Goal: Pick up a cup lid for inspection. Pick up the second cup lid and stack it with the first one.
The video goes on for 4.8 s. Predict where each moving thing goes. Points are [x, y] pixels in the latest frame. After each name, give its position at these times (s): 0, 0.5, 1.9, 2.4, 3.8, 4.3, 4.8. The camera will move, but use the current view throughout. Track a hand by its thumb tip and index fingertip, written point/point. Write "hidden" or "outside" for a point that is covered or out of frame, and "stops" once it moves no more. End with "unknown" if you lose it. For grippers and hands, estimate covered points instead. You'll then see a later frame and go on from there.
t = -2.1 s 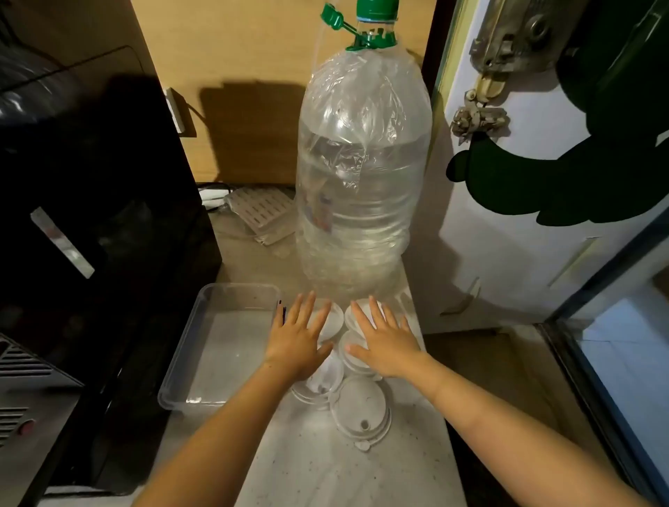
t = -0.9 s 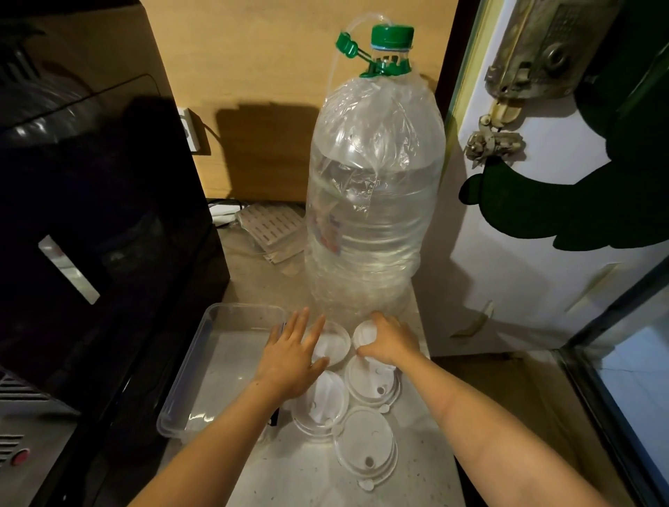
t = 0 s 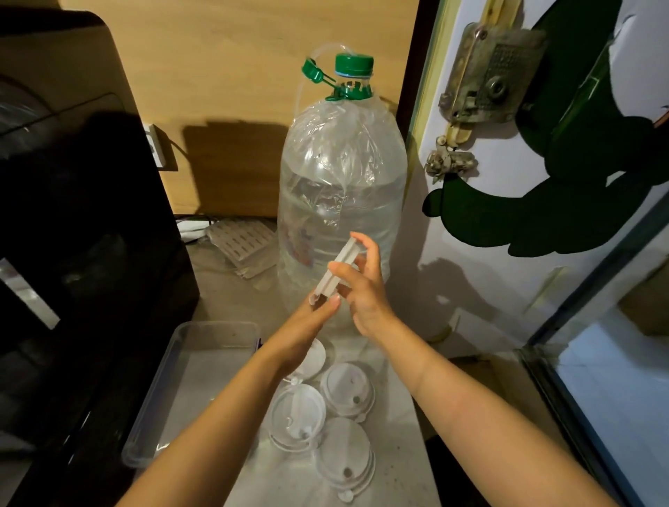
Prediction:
white plastic cup lid: [337, 270] [303, 276] [232, 311] [227, 310] [275, 282] [268, 302] [258, 341]
white plastic cup lid: [304, 358] [304, 358] [293, 362] [291, 344] [283, 281] [275, 301] [262, 344]
left hand: [349, 289]/[347, 274] [303, 274]/[317, 268] [221, 304]/[255, 292] [215, 303]/[249, 288] [300, 296]/[306, 254] [284, 314]/[295, 270] [266, 364]/[282, 315]
right hand: [326, 266]/[344, 234] [296, 295]/[329, 269] [310, 377]/[271, 338] [313, 364]/[275, 319] [262, 281]/[277, 251] [274, 287]/[290, 255] [342, 404]/[327, 351]

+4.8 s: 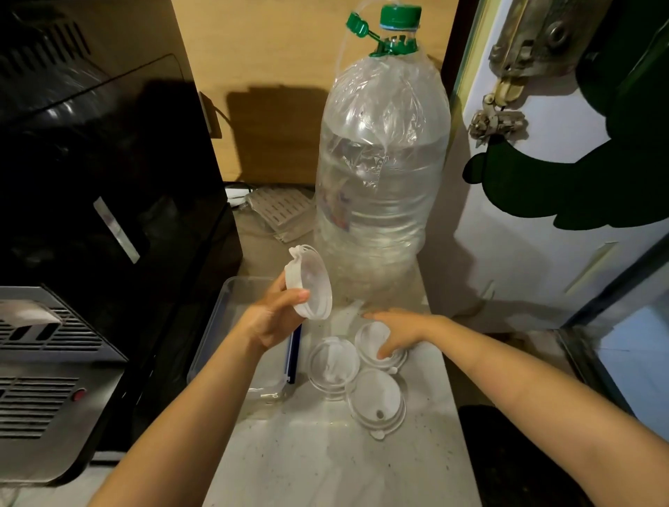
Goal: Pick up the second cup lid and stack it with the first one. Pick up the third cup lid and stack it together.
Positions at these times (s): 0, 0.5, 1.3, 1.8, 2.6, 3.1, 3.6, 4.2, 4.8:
white plastic cup lid: [304, 283] [294, 302] [285, 287] [308, 258] [317, 263] [305, 275] [299, 290] [298, 290] [312, 275]
white plastic cup lid: [310, 282] [300, 300] [291, 285] [315, 258] [320, 263] [309, 274] [303, 288] [302, 290] [316, 274]
white plastic cup lid: [333, 365] [328, 367] [351, 282] [334, 256] [327, 262] [315, 273] [307, 288] [307, 289] [320, 273]
white plastic cup lid: [378, 344] [378, 344] [378, 344] [378, 344] [378, 344] [378, 344] [377, 346] [385, 326] [351, 223]
left hand: [314, 300]/[324, 266] [305, 319]/[313, 281] [304, 315]/[303, 265] [336, 284]/[330, 226] [342, 283]/[331, 232] [323, 292]/[321, 250] [319, 308]/[316, 263] [317, 308]/[317, 264] [331, 286]/[325, 251]
right hand: [376, 355]/[362, 309] [342, 396]/[307, 336] [335, 294]/[334, 251] [322, 219]/[327, 237] [309, 224]/[320, 253] [344, 286]/[360, 278] [347, 354]/[372, 318] [356, 327]/[373, 301] [344, 221]/[380, 207]

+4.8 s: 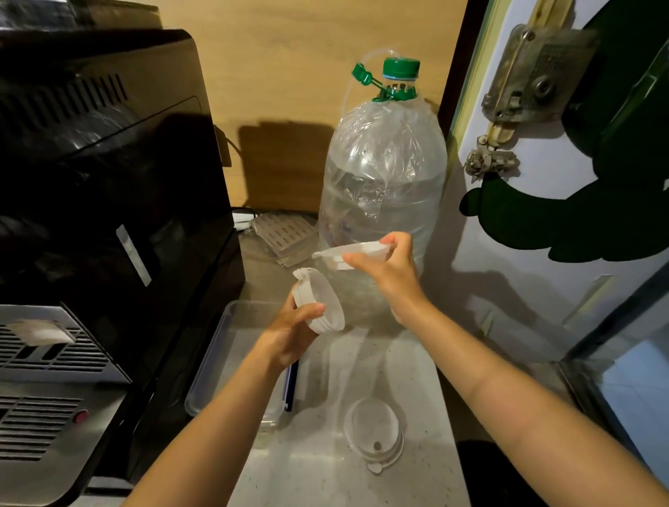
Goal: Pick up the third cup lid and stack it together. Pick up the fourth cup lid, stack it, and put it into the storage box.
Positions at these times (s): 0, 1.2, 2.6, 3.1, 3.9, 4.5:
white plastic cup lid: [314, 302] [307, 302] [313, 336] [313, 330] [312, 288] [293, 274]
white plastic cup lid: [318, 301] [310, 301] [316, 336] [316, 329] [315, 287] [298, 274]
white plastic cup lid: [322, 300] [313, 300] [320, 335] [319, 328] [319, 286] [301, 273]
white plastic cup lid: [353, 254] [319, 299] [326, 341] [326, 333] [322, 284] [302, 268]
white plastic cup lid: [373, 431] [373, 431] [375, 441] [370, 388] [341, 245] [313, 270]
left hand: [333, 313]/[327, 279] [329, 306]/[341, 281] [323, 345]/[329, 317] [324, 338]/[329, 313] [319, 291]/[329, 264] [306, 278]/[322, 256]
right hand: [346, 252]/[380, 239] [320, 327]/[324, 276] [336, 434]/[359, 386] [342, 380]/[362, 343] [325, 264]/[364, 238] [303, 302]/[319, 248]

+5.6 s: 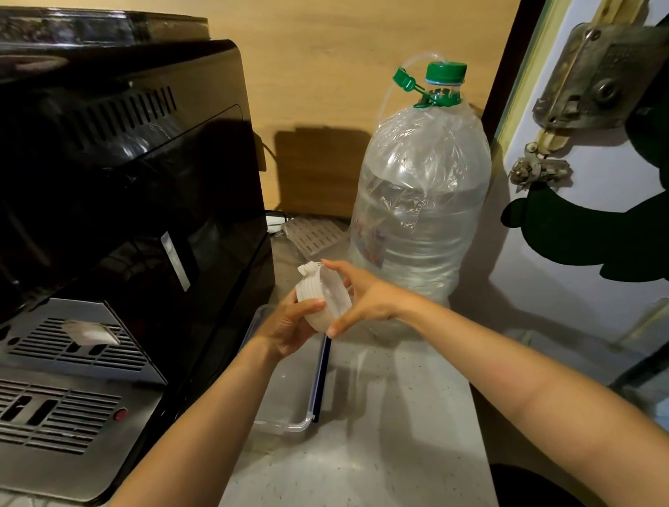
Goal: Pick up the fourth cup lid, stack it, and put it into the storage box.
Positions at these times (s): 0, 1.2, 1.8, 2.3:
white plastic cup lid: [316, 298] [288, 348] [294, 358] [294, 357]
white plastic cup lid: [319, 298] [289, 348] [295, 358] [295, 357]
white plastic cup lid: [322, 297] [290, 348] [296, 357] [296, 357]
white plastic cup lid: [325, 297] [291, 348] [297, 357] [297, 357]
white plastic cup lid: [331, 296] [293, 347] [299, 357] [299, 356]
left hand: [335, 303]/[340, 275] [300, 370]/[274, 315] [308, 379]/[284, 328] [309, 374]/[290, 329]
right hand: [322, 336]/[321, 260] [284, 345]/[290, 337] [294, 352]/[307, 349] [299, 348]/[303, 334]

